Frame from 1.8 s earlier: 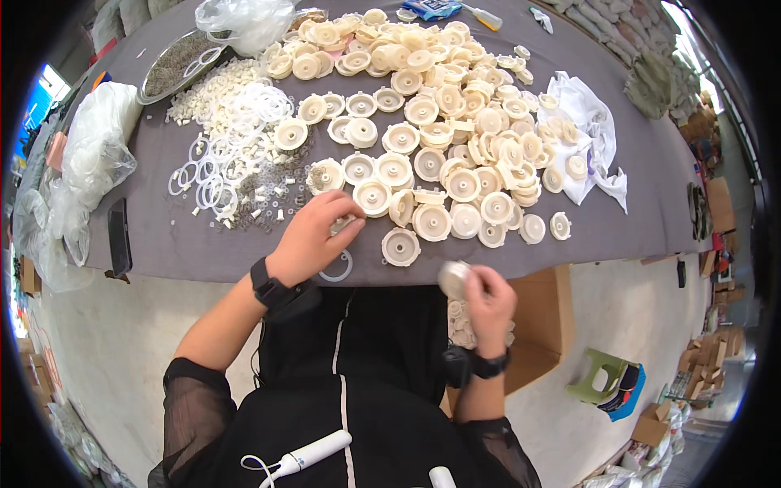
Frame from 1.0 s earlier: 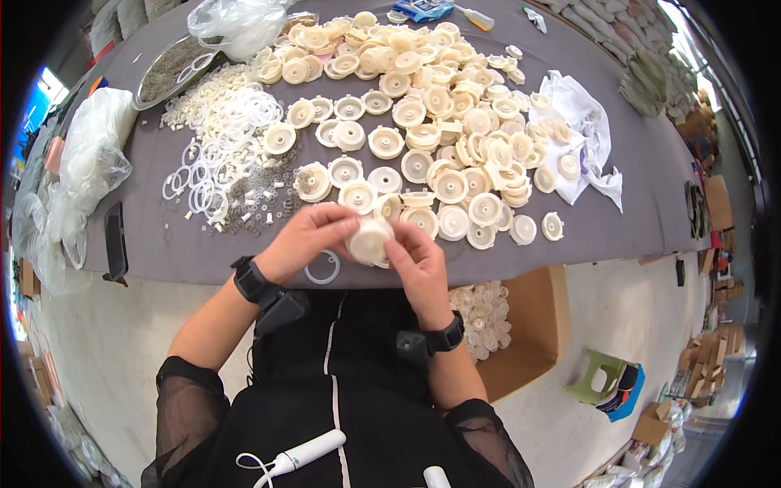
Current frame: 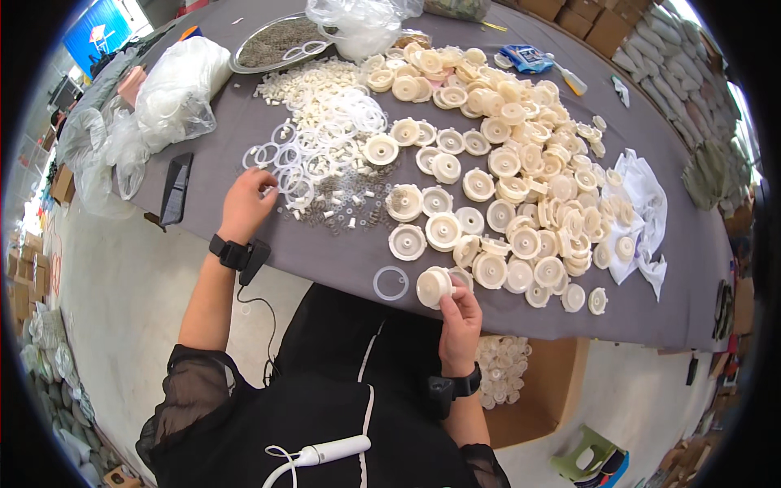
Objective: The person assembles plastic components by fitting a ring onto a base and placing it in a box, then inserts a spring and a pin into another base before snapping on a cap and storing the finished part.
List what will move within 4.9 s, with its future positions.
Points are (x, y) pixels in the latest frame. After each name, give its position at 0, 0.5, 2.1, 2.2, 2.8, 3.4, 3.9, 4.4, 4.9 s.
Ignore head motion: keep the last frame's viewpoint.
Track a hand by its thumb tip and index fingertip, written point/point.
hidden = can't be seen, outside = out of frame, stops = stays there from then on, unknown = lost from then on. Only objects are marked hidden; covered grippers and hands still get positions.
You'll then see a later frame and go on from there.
cream plastic round base: (434, 287) (431, 290) (422, 295) (419, 296) (430, 296) (419, 288) (406, 315) (501, 337) hidden
translucent white ring: hidden (284, 184) hidden hidden (429, 300) (418, 290) (405, 319) (500, 338) hidden
left hand: (277, 189)/(273, 184) (286, 184)/(285, 178) (402, 296)/(406, 278) (400, 293)/(404, 276) (411, 307)/(419, 283) (400, 290)/(407, 264) (400, 292)/(406, 296) (435, 259)/(432, 255) (424, 237)/(429, 234)
right hand: (445, 296)/(444, 292) (445, 294)/(444, 288) (443, 301)/(434, 293) (442, 300)/(434, 292) (449, 305)/(438, 286) (418, 309)/(433, 288) (429, 308)/(421, 315) (527, 334)/(511, 339) (541, 340)/(543, 326)

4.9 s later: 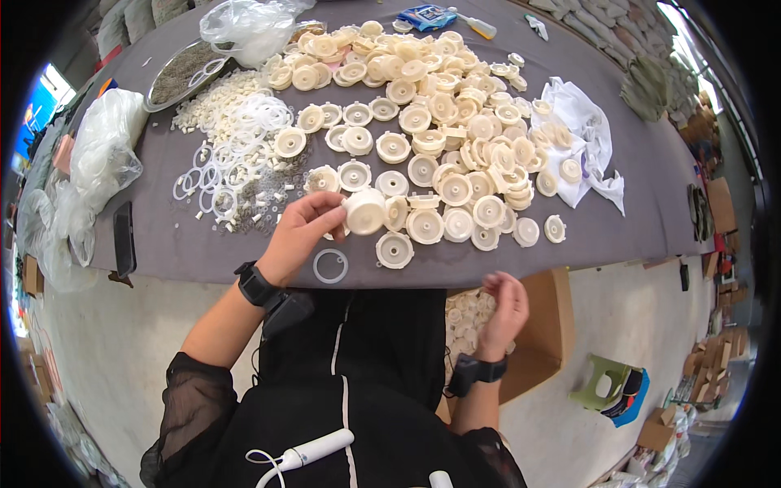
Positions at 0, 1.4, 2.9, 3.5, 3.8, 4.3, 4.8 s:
cream plastic round base: (364, 212) (361, 261) hidden hidden hidden hidden hidden
cream plastic round base: (334, 222) (334, 222) (346, 258) (348, 261) (347, 260) stops
translucent white ring: hidden hidden hidden hidden (223, 202) (258, 194) (331, 248)
left hand: (343, 211)/(349, 207) (339, 254)/(349, 256) (313, 246)/(320, 242) (239, 212)/(233, 205) (235, 209)/(227, 208) (240, 209)/(239, 202) (314, 245)/(313, 240)
right hand: (503, 283)/(502, 269) (379, 266)/(376, 244) (357, 266)/(354, 254) (355, 276)/(359, 265) (358, 271)/(361, 266) (365, 263)/(359, 257) (365, 261)/(355, 259)

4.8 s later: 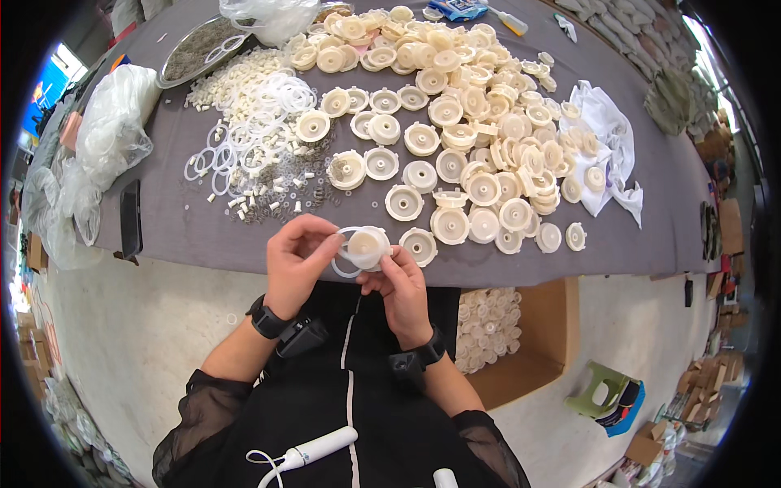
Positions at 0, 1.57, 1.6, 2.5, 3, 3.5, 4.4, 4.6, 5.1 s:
cream plastic round base: (367, 248) (355, 281) (354, 283) (427, 256) (402, 245) (369, 254) (368, 256) (366, 253) (368, 249)
cream plastic round base: (347, 170) (347, 170) (347, 170) (347, 168) (330, 164) (367, 227) (378, 219) stops
translucent white ring: (354, 242) (355, 282) (353, 283) (427, 257) (401, 246) (369, 255) (368, 257) (366, 254) (367, 250)
left hand: (336, 238)/(335, 232) (345, 261)/(355, 271) (344, 259)/(356, 273) (358, 199)/(361, 184) (306, 167)/(311, 163) (343, 212)/(351, 212) (355, 232)/(361, 223) (356, 224)/(360, 228) (353, 222)/(358, 214)
right hand: (387, 256)/(377, 253) (378, 268)/(366, 259) (377, 268)/(364, 260) (449, 258)/(443, 247) (422, 249)/(418, 236) (385, 244)/(374, 229) (392, 238)/(379, 230) (392, 238)/(381, 228) (400, 226)/(380, 215)

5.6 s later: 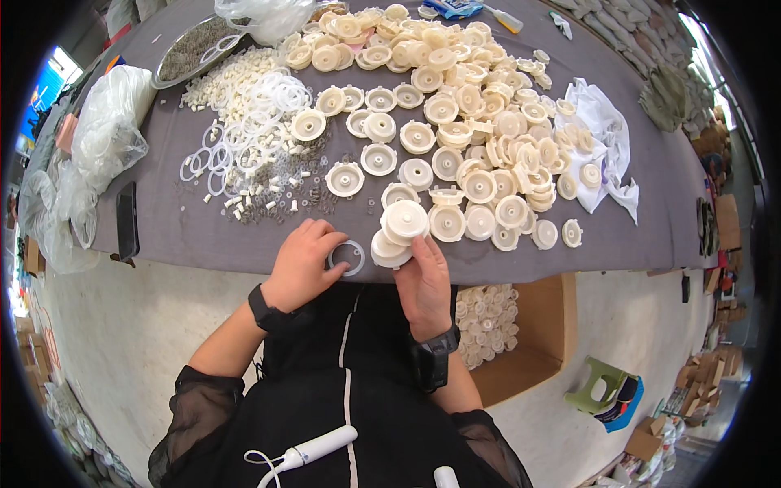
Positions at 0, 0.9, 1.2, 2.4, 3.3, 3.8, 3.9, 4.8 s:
cream plastic round base: (389, 250) (371, 272) (364, 281) hidden (373, 278) (372, 280) (369, 280) hidden
cream plastic round base: (404, 222) (368, 255) (368, 259) (370, 280) (388, 260) (384, 255) (382, 257) (400, 294)
translucent white ring: (347, 257) (362, 263) (367, 257) (365, 280) (387, 260) (382, 256) (380, 257) (397, 294)
left hand: (339, 262)/(345, 241) (347, 249)/(345, 242) (355, 252)/(344, 249) (350, 258)/(356, 258) (363, 263)/(368, 238) (360, 264)/(372, 239) (355, 261)/(369, 238) (388, 276)/(383, 279)
right hand: (418, 236)/(406, 216) (375, 265)/(371, 262) (376, 271)/(371, 263) (381, 289)/(380, 289) (405, 267)/(392, 243) (389, 274)/(383, 248) (385, 278)/(380, 250) (412, 284)/(411, 290)

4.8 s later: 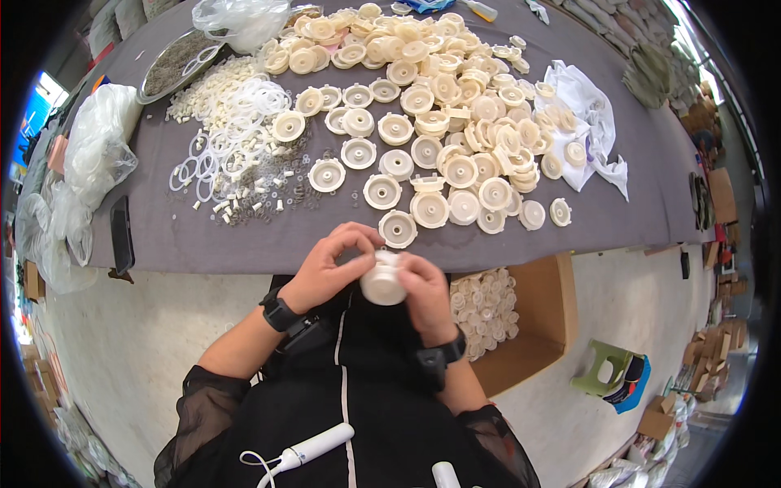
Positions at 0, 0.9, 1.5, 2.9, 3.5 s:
cream plastic round base: (397, 228) (383, 231) (340, 247) (284, 245) (287, 228)
left hand: (374, 264)/(369, 268) (361, 224)/(373, 221) (326, 257)/(344, 233) (283, 250)/(272, 227) (274, 204)/(269, 191)
right hand: (399, 272)/(399, 278) (426, 245)/(426, 224) (360, 241)/(349, 227) (290, 208)/(282, 198) (347, 203)/(340, 194)

